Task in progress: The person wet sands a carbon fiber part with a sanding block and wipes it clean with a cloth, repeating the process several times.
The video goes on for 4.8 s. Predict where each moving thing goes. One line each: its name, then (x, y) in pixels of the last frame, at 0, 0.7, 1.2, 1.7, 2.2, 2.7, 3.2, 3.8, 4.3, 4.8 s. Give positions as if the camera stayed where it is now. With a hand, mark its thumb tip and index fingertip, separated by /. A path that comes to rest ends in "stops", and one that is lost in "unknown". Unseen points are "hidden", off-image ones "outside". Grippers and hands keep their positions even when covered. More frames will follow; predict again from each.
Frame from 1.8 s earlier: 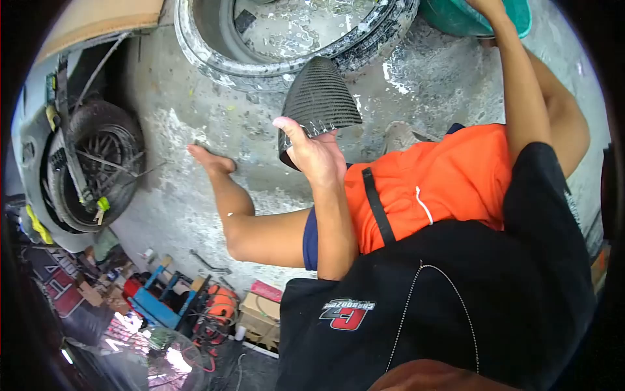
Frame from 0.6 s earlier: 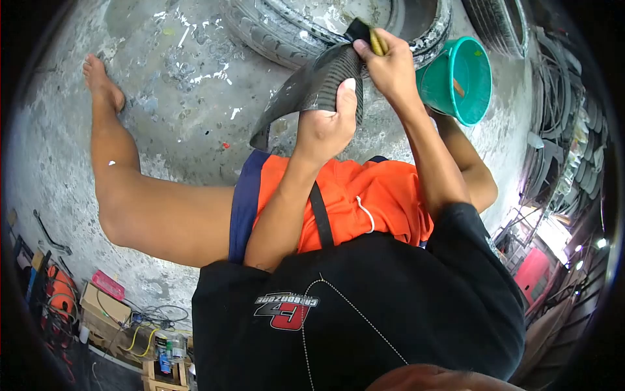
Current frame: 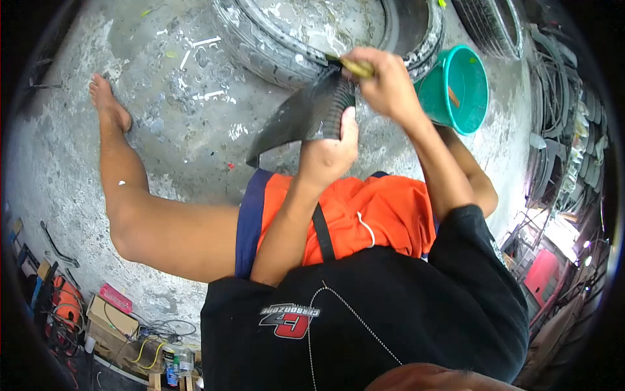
carbon fiber mirror cover: (307, 114) (292, 118) (299, 114) (287, 118) (297, 113) (300, 117) (309, 114) (306, 101) (320, 107) (313, 98)
red sanding block wrapped in black and yellow sandpaper: (350, 66) (354, 96) (352, 73) (344, 136) (359, 75) (358, 105) (364, 62) (355, 97) (362, 54) (469, 58)
left hand: (352, 118)/(354, 105) (350, 111)/(351, 109) (352, 117)/(353, 113) (361, 130)/(362, 116) (353, 113)/(353, 101) (352, 122)/(353, 114) (356, 123)/(356, 113) (314, 96)/(335, 94) (354, 118)/(361, 105) (279, 104)/(301, 91)
right hand: (359, 83)/(343, 69) (343, 111)/(336, 96) (345, 83)/(341, 76) (351, 127)/(333, 128) (354, 83)/(348, 76) (343, 106)/(346, 94) (367, 86)/(362, 75) (346, 94)/(347, 80) (357, 71)/(362, 65) (461, 55)/(466, 54)

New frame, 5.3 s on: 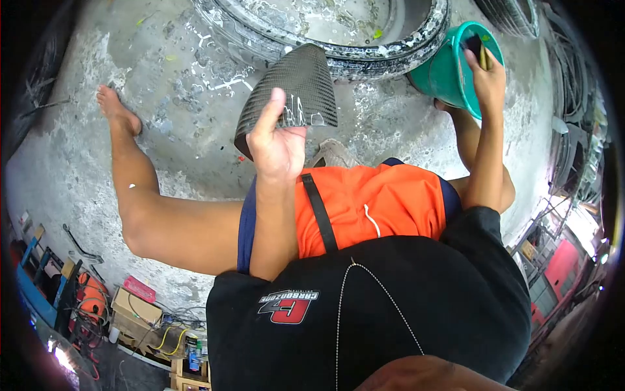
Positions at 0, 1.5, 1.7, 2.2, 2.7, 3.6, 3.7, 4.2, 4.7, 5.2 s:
carbon fiber mirror cover: (295, 90) (274, 89) (275, 89) (277, 86) (303, 96) (382, 68) (386, 70) (432, 78) (419, 85) (423, 97)
red sanding block wrapped in black and yellow sandpaper: (477, 50) (319, 114) (319, 103) (330, 57) (408, 100) (453, 158) (463, 152) (456, 105) (450, 122) (445, 116)
left hand: (268, 91)/(286, 72) (258, 85)/(265, 75) (259, 85)/(266, 73) (264, 87)/(273, 74) (256, 122)/(274, 78) (306, 60)/(364, 27) (310, 61)/(368, 29) (440, 101)/(425, 60) (433, 102)/(424, 77) (435, 110)/(427, 87)
right hand: (466, 50)/(468, 46) (333, 109)/(305, 98) (331, 104)/(305, 93) (335, 65)/(324, 51) (418, 100)/(404, 46) (449, 159)/(458, 144) (451, 152)/(466, 133) (452, 113)/(446, 98) (451, 117)/(449, 104) (443, 112)/(443, 106)

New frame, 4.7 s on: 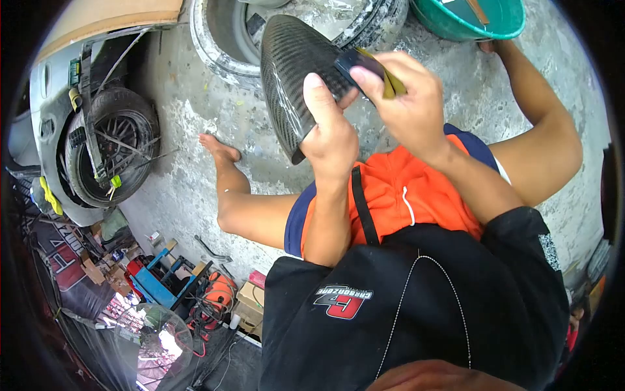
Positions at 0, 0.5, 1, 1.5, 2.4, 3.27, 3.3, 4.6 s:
carbon fiber mirror cover: (295, 72) (303, 78) (249, 69) (307, 79) (249, 90) (298, 102) (300, 103) (287, 106)
red sanding block wrapped in black and yellow sandpaper: (369, 71) (365, 68) (383, 75) (359, 48) (397, 72) (356, 80) (352, 76) (341, 98)
left hand: (310, 76)/(313, 55) (312, 82)/(320, 61) (220, 96)/(233, 60) (324, 88)/(320, 57) (219, 116)/(230, 76) (316, 90)/(324, 75) (319, 92)/(325, 74) (303, 93)/(321, 82)
right hand: (355, 68)/(361, 54) (351, 69)/(360, 59) (354, 86)/(365, 72) (343, 51)/(356, 39) (368, 77)/(382, 63) (340, 84)/(351, 74) (338, 76)/(348, 67) (323, 91)/(326, 75)

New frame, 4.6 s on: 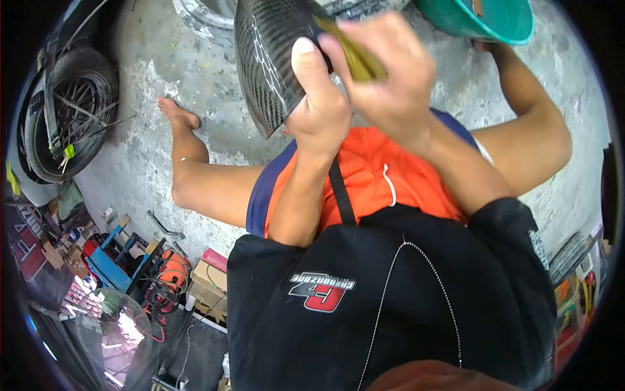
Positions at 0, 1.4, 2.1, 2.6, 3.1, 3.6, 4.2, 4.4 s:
carbon fiber mirror cover: (273, 54) (275, 31) (289, 44) (270, 36) (270, 52) (265, 57) (250, 68) (242, 65)
red sanding block wrapped in black and yellow sandpaper: (348, 49) (370, 64) (482, 8) (315, 41) outside outside (284, 12) (271, 79)
left hand: (298, 39)/(318, 34) (228, 44)/(260, 6) (230, 61)/(285, 29) (237, 51)/(282, 16) (237, 52)/(274, 15) (210, 83)/(267, 30) (227, 79)/(252, 40) (233, 85)/(254, 46)
right hand: (326, 39)/(338, 19) (346, 60)/(362, 46) (472, 17)/(475, 11) (316, 45)/(284, 35) (299, 4)/outside (308, 2)/outside (291, 31)/(263, 20) (281, 74)/(250, 67)

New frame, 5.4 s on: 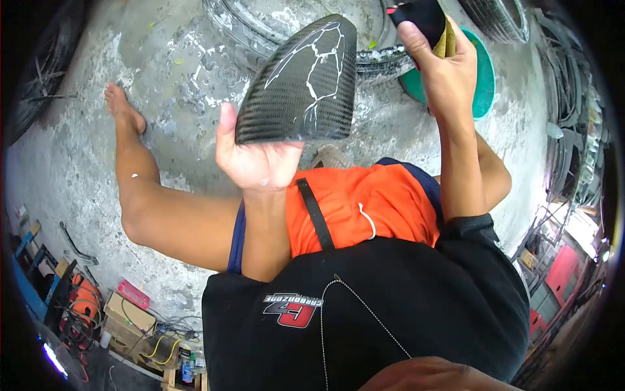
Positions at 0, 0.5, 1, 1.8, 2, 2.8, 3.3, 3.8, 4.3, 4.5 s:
carbon fiber mirror cover: (305, 86) (296, 98) (297, 81) (324, 93) (328, 84) (304, 94) (300, 87) (324, 90) (328, 96) (261, 82)
red sanding block wrapped in black and yellow sandpaper: (424, 25) (344, 62) (313, 153) (407, 60) (391, 57) (361, 52) (418, 34) (429, 78) (405, 92) (404, 90)
left hand: (221, 106)/(267, 70) (230, 107)/(303, 70) (237, 111)/(308, 83) (226, 97)/(299, 73) (242, 93)/(312, 63) (308, 108)/(302, 87) (278, 114)/(270, 75) (253, 79)/(299, 62) (272, 71)/(287, 57) (202, 78)/(205, 48)
right hand: (403, 22)/(410, 7) (348, 60)/(320, 48) (321, 131)/(293, 122) (413, 55)/(393, 41) (380, 61)/(373, 53) (346, 60)/(351, 44) (442, 7)/outside (428, 84)/(409, 61) (388, 92)/(402, 76) (393, 86)/(397, 73)

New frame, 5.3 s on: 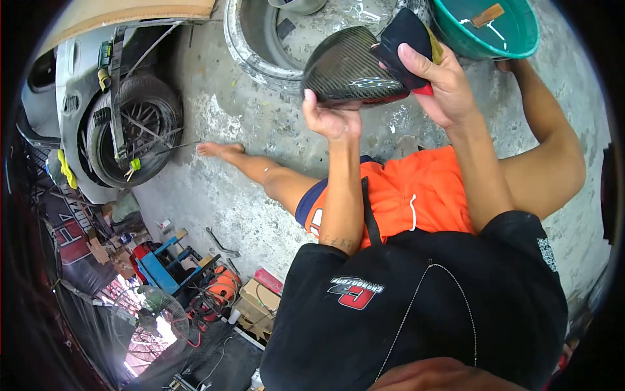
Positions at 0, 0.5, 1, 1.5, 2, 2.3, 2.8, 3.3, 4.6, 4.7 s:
carbon fiber mirror cover: (350, 70) (331, 109) (346, 105) (371, 42) (373, 43) (372, 42) (366, 61) (347, 77) (321, 81) (325, 91)
red sanding block wrapped in black and yellow sandpaper: (407, 51) (358, 131) outside outside (417, 17) (402, 28) (417, 31) (402, 65) (456, 10) (476, 7)
left hand: (306, 90)/(321, 61) (363, 146)/(296, 104) (373, 117)/(330, 104) (397, 59)/(358, 33) (400, 48)/(362, 37) (401, 49)/(362, 39) (393, 89)/(354, 88) (376, 99)/(357, 95) (323, 68)/(299, 71) (305, 76)/(292, 73)
right hand: (409, 51)/(391, 36) (368, 150)/(369, 138) outside outside (399, 19)/(393, 7) (389, 27)/(384, 13) (402, 41)/(405, 28) (379, 78)/(393, 69) outside outside

